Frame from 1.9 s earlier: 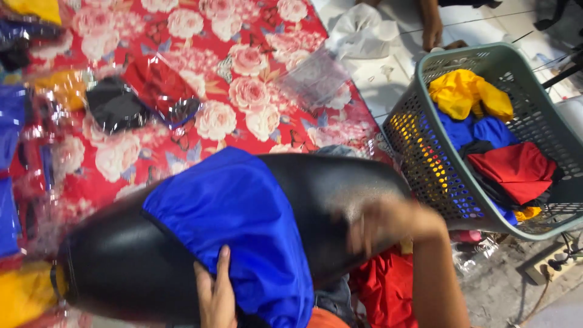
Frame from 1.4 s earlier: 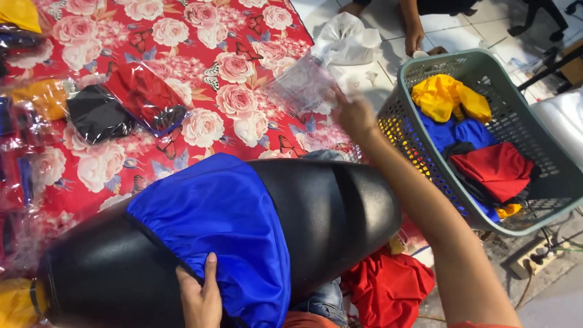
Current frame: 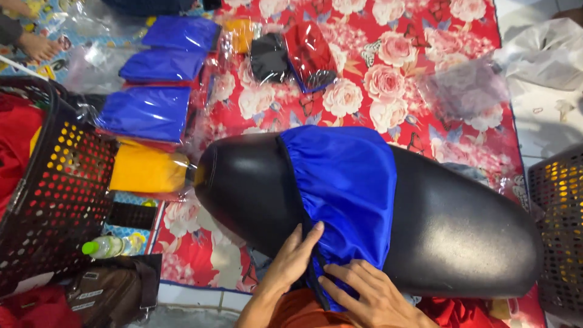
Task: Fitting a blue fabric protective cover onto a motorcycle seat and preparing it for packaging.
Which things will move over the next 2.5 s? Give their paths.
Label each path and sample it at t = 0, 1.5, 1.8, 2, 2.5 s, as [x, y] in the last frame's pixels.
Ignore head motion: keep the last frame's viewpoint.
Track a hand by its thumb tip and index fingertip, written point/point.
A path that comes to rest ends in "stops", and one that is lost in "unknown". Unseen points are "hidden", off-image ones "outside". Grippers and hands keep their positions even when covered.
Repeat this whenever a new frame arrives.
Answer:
left hand: [320, 222]/[315, 217] [333, 263]/[347, 247] [330, 255]/[331, 227] [336, 248]/[336, 227] [330, 240]/[343, 233]

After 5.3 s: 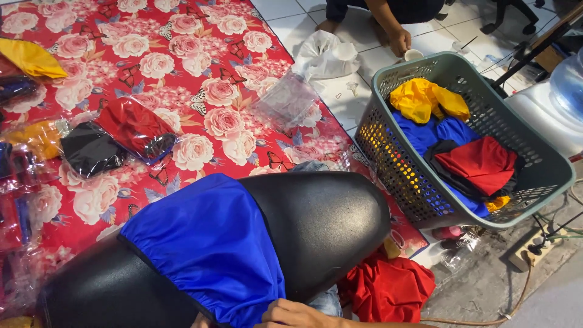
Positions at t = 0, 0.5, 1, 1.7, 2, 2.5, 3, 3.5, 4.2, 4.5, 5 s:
blue fabric cover with black elastic trim: [214, 244] [214, 247] [216, 247] [197, 248] [185, 246] [199, 254] [190, 249] [194, 250] [191, 246] stops
right hand: outside/[258, 327] outside outside outside [184, 286]/[163, 278] [164, 249]/[168, 246] [207, 247]/[200, 244] [215, 246]/[218, 231] [234, 245]/[218, 235] [229, 241]/[222, 234] [229, 238]/[221, 233]

